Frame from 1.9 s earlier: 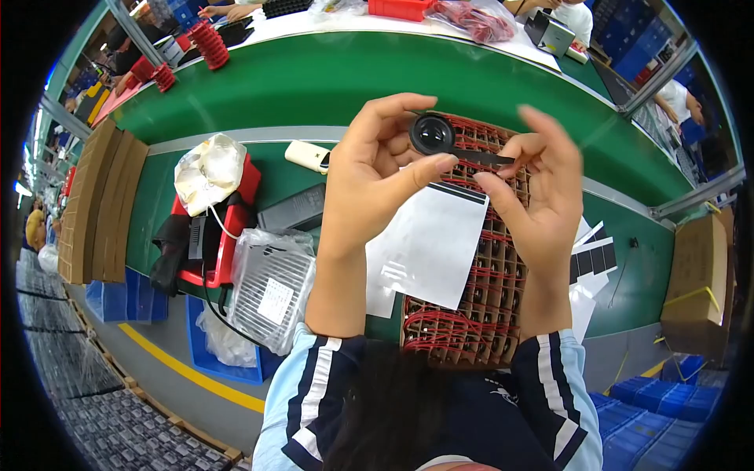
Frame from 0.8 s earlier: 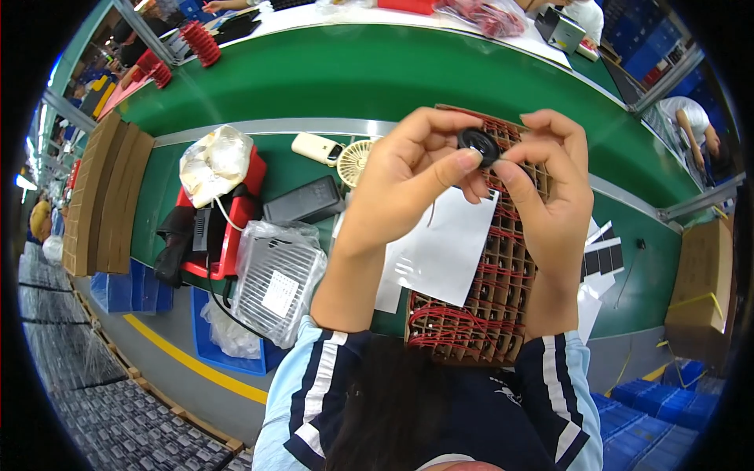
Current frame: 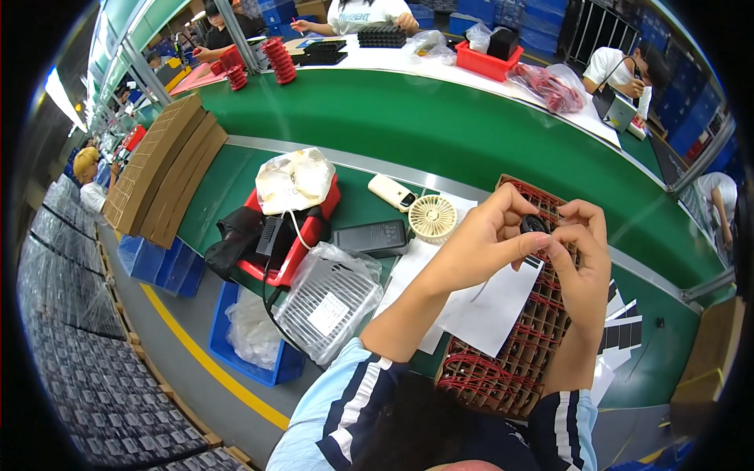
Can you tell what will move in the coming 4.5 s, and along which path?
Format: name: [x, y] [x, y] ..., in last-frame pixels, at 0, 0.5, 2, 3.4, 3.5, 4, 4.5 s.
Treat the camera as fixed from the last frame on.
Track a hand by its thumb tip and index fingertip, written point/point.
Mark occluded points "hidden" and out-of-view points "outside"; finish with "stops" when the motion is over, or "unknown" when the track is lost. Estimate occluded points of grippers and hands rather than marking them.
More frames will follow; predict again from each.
left hand: [544, 237]/[531, 218] [544, 239]/[536, 213] [546, 244]/[537, 219] [540, 237]/[535, 203] [545, 241]/[546, 204] [546, 248]/[542, 205] [545, 246]/[540, 206]
right hand: [546, 244]/[554, 244] [550, 247]/[559, 246] [553, 247]/[561, 247] [551, 244]/[560, 238] [555, 248]/[564, 236] [552, 261]/[566, 255] [555, 254]/[566, 247]

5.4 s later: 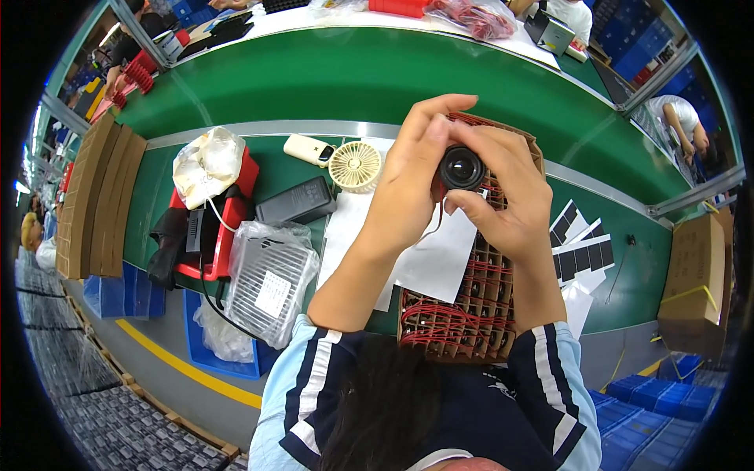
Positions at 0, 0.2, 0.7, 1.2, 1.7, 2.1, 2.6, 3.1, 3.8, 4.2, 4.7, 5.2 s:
round black speaker with red wire: [461, 168] [460, 174] [402, 145] [363, 156] [421, 169] [474, 182] [507, 204] [520, 218] [532, 253] [532, 252] [611, 270] [646, 279]
small black adhesive pad: hidden hidden hidden hidden [548, 288] [544, 285] hidden hidden [531, 251] [530, 249] hidden hidden
left hand: [441, 120]/[467, 104] [446, 130]/[465, 106] [348, 98]/[431, 97] [320, 124]/[356, 130] [344, 110]/[385, 142] [397, 113]/[420, 157] [473, 151]/[479, 186] [520, 168]/[521, 201] [541, 201]/[535, 236] [540, 208]/[526, 234] [551, 266]/[526, 241] [506, 277]/[514, 274]
right hand: [447, 193]/[463, 129] [441, 200]/[481, 112] [537, 196]/[558, 97] [554, 289]/[555, 276] [546, 287]/[551, 287] [543, 287]/[545, 287] [547, 285]/[549, 286] [566, 280]/[569, 277] [539, 255]/[540, 251] [536, 250]/[543, 211] [554, 304]/[535, 303] [612, 280]/[627, 276]

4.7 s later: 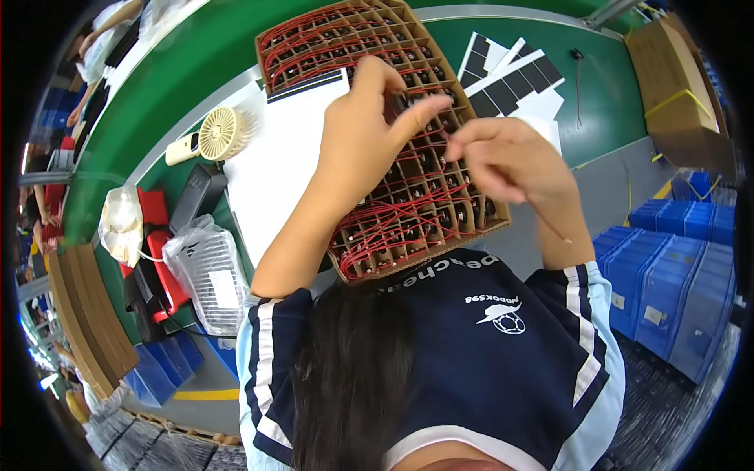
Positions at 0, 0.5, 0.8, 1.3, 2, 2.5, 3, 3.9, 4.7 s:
round black speaker with red wire: [521, 72] [592, 71] stops
round black speaker with red wire: hidden hidden [456, 124] [227, 8] [296, 140] [304, 135] [307, 136] [310, 133] [175, 90]
thin black foam strip: hidden hidden hidden hidden hidden hidden [277, 90] [328, 58] [272, 20]
white backing sheet with black strips: [304, 141] [304, 141] [304, 141] [304, 141] [319, 162] [310, 158] [306, 162] [295, 152] [295, 152]
left hand: [442, 103]/[391, 92] [426, 144]/[431, 136] [434, 131]/[424, 129] [164, 89]/[184, 95] [282, 126]/[288, 129] [291, 121]/[296, 123] [294, 121]/[301, 125] [299, 117]/[307, 119] [180, 94]/[184, 62]
right hand: [475, 148]/[451, 157] [571, 100]/[587, 90] [508, 127]/[510, 120] [509, 110]/[517, 98] [281, 106]/[278, 96] [274, 96]/[273, 88] [272, 105]/[274, 90] [327, 22]/[322, 14] outside/[252, 3]

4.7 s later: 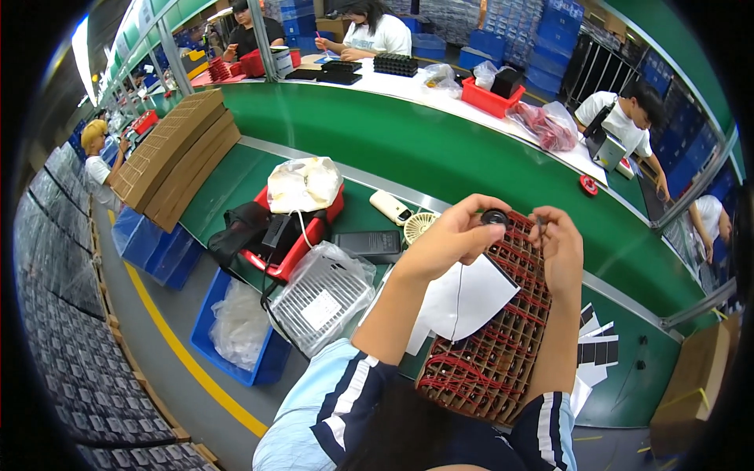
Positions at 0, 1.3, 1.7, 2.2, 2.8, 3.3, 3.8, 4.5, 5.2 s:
round black speaker with red wire: [495, 220] hidden hidden [522, 238] [525, 237] [523, 236] [512, 227] [527, 241] [525, 255]
thin black foam strip: [540, 232] [512, 266] [520, 264] [529, 261] [541, 253] [546, 253] [536, 255] [538, 241] [533, 259]
left hand: [501, 231]/[507, 212] [495, 212]/[490, 210] [511, 223]/[506, 222] [515, 218]/[527, 230] [511, 211]/[536, 232] [508, 209]/[534, 231] [496, 202]/[524, 223] [519, 223]/[529, 234] [527, 247]/[529, 244]
right hand: [552, 223]/[541, 211] [530, 256]/[528, 244] [543, 259]/[533, 231] [560, 242]/[547, 233] [581, 245]/[561, 216] [589, 245]/[554, 238] [561, 243]/[546, 236] [543, 247]/[543, 237] [533, 261]/[542, 228]

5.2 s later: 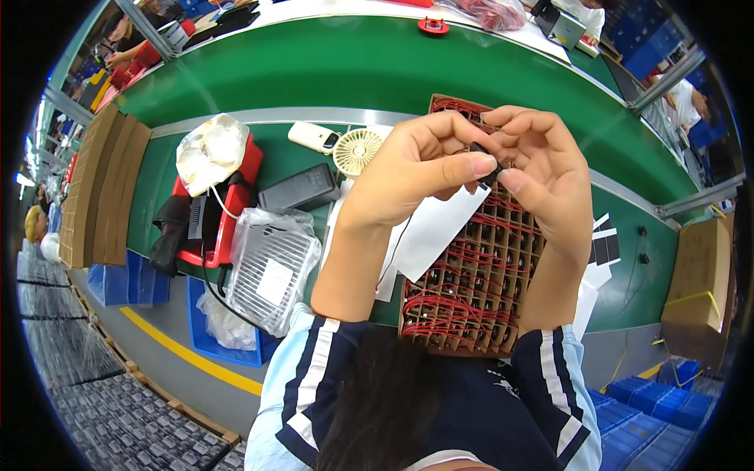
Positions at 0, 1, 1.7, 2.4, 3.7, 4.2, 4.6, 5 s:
round black speaker with red wire: [484, 165] [476, 132] [479, 133] [486, 143] [475, 135] [481, 133] [473, 147] [473, 150]
thin black foam strip: [498, 170] [502, 148] [500, 147] hidden hidden hidden hidden hidden
left hand: [484, 155]/[487, 146] [488, 144]/[477, 111] [479, 131]/[470, 110] [475, 122]/[464, 128] [486, 127]/[464, 116] [466, 110]/[460, 118] [462, 122]/[459, 130] [469, 128]/[461, 132]
right hand: [499, 172]/[502, 120] [486, 158]/[500, 121] [502, 157]/[506, 154] [500, 157]/[504, 156] [496, 151]/[500, 154] [499, 148]/[503, 150] [484, 152]/[493, 152] [488, 158]/[496, 161]

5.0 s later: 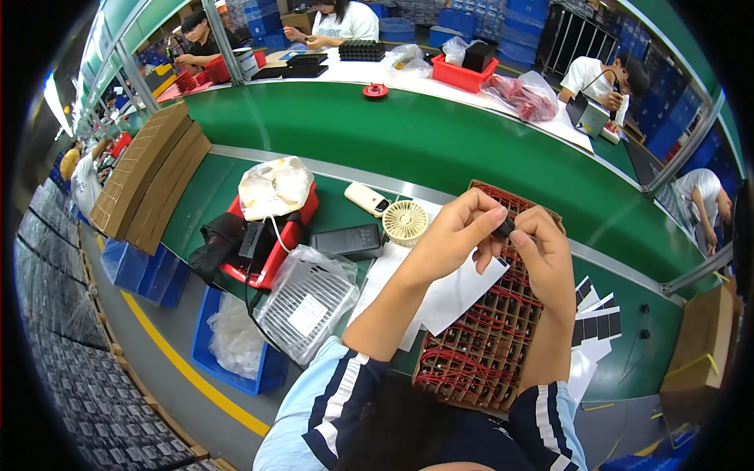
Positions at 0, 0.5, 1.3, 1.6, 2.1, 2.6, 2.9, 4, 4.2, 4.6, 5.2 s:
round black speaker with red wire: [504, 228] [495, 221] [502, 234] [505, 237] [509, 226] [507, 236] [512, 243] [508, 250] [516, 238] [504, 237] [504, 248]
left hand: [504, 212]/[497, 214] [508, 224]/[487, 213] [506, 234]/[498, 226] [503, 233]/[505, 224] [506, 233]/[513, 216] [509, 236]/[522, 214] [507, 237]/[507, 190] [507, 218]/[518, 198] [511, 219]/[519, 195] [503, 213]/[516, 191] [503, 214]/[522, 199]
right hand: [514, 235]/[520, 239] [506, 235]/[515, 240] [509, 245]/[517, 250] [511, 249]/[518, 253] [517, 239]/[525, 242] [500, 259]/[530, 248] [487, 263]/[500, 219] [486, 266]/[502, 222] [493, 250]/[510, 212] [486, 255]/[506, 214] [486, 266]/[502, 219]

